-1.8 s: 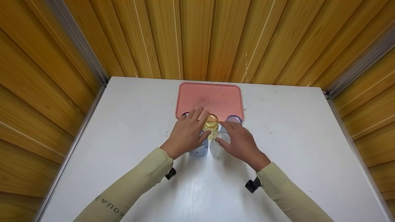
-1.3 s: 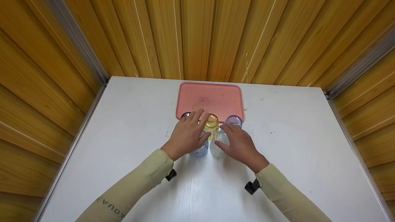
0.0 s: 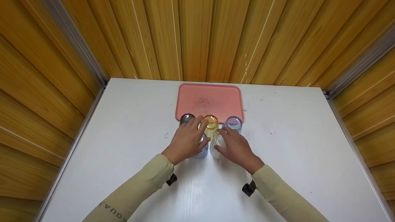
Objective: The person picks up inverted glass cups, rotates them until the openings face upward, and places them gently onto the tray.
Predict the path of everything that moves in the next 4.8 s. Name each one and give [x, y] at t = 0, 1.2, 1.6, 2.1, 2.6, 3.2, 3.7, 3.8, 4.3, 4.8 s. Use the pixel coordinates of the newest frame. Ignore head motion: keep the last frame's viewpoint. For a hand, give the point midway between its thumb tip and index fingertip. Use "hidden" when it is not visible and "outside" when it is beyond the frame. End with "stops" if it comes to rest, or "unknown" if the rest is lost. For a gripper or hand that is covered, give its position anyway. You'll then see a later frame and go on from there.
clear colorless glass cup: [218, 147] [218, 147] [219, 145] [221, 143] [221, 142] [222, 139] [223, 138] [223, 138] [222, 137] [220, 138]
left hand: [212, 133] [213, 135] [216, 137] [220, 141] stops
right hand: [219, 141] [222, 140] [223, 140] [224, 139] [223, 139] [225, 136] [225, 135] [226, 135] [225, 136] [221, 139]

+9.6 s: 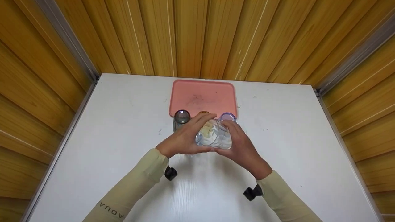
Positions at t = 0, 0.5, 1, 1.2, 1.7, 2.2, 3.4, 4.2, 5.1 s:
clear colorless glass cup: [214, 134] [214, 135] [214, 134] [213, 133] [212, 128] [208, 123] [199, 113] [195, 109] [193, 105]
left hand: [220, 135] [220, 136] [220, 136] [219, 135] [216, 130] [214, 124] [207, 111] [204, 106] [202, 103]
right hand: [220, 138] [220, 138] [220, 137] [221, 137] [222, 135] [222, 135] [228, 131] [227, 127] [226, 122]

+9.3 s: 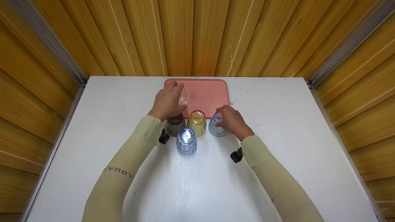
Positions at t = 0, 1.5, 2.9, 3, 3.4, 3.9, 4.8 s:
left hand: [189, 98] [185, 102] stops

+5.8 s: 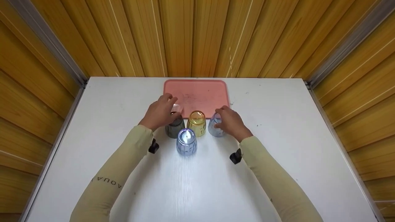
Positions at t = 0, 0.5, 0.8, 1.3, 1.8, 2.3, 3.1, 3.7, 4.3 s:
left hand: [183, 110] [183, 113] [183, 117] [183, 121] [185, 123] [186, 122] [186, 123] stops

